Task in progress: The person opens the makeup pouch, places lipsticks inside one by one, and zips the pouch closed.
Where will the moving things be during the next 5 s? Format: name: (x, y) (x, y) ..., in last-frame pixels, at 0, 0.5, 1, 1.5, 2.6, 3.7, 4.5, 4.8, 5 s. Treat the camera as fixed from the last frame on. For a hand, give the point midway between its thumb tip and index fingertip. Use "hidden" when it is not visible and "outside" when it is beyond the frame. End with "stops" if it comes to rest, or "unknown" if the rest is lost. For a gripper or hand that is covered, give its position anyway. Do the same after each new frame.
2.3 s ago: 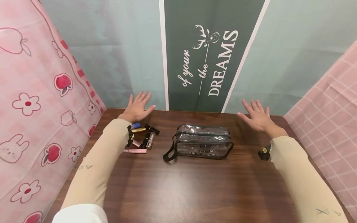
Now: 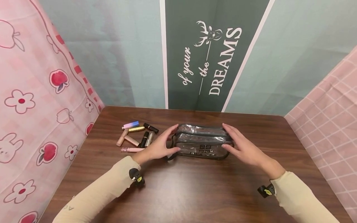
left hand: (182, 137) (182, 140) (183, 140) (184, 141) (185, 137) (191, 134) stops
right hand: (228, 136) (227, 135) (228, 136) (231, 135) (229, 127) (192, 125) (192, 133) (194, 132) (195, 128)

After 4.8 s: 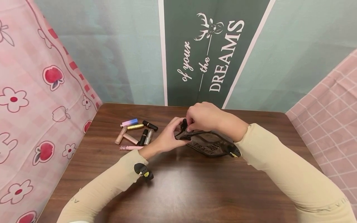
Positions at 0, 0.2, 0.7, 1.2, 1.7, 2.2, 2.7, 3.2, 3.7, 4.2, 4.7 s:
left hand: (194, 132) (193, 132) (192, 132) (193, 133) (193, 132) (194, 133) (191, 135) (188, 133) (187, 135) (183, 135) (183, 137)
right hand: (194, 131) (196, 126) (200, 123) (199, 123) (198, 123) (197, 125) (198, 125) (201, 121) (207, 120) (209, 122) (209, 125)

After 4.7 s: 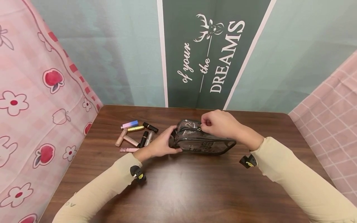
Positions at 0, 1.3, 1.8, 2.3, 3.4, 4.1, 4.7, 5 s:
left hand: (184, 139) (195, 132) stops
right hand: (209, 127) (203, 132) (207, 132) (208, 131) (224, 130) (236, 131) (246, 134) (248, 135)

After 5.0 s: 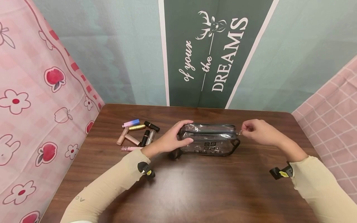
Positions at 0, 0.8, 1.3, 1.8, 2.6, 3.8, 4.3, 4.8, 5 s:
left hand: (196, 131) (197, 132) (196, 132) (196, 132) (196, 130) (196, 132) (194, 127) (165, 113) (149, 110)
right hand: (250, 135) (248, 140) (243, 144) (243, 139) (233, 133) (232, 136) stops

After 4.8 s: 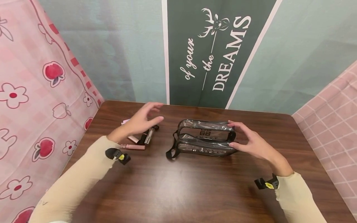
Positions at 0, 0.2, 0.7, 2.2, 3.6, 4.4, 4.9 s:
beige lipstick tube: (121, 134) (121, 134) (121, 134) (123, 131) (140, 123) (174, 125) (197, 128)
left hand: (166, 111) (149, 108) (127, 124) (122, 136) (138, 127) (174, 128) (198, 130)

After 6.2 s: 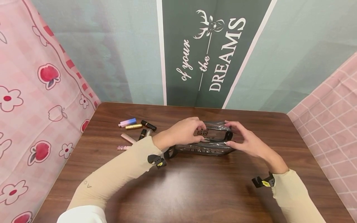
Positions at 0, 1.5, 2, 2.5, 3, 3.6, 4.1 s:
left hand: (208, 135) (168, 123) (142, 125) (131, 136) (130, 141) stops

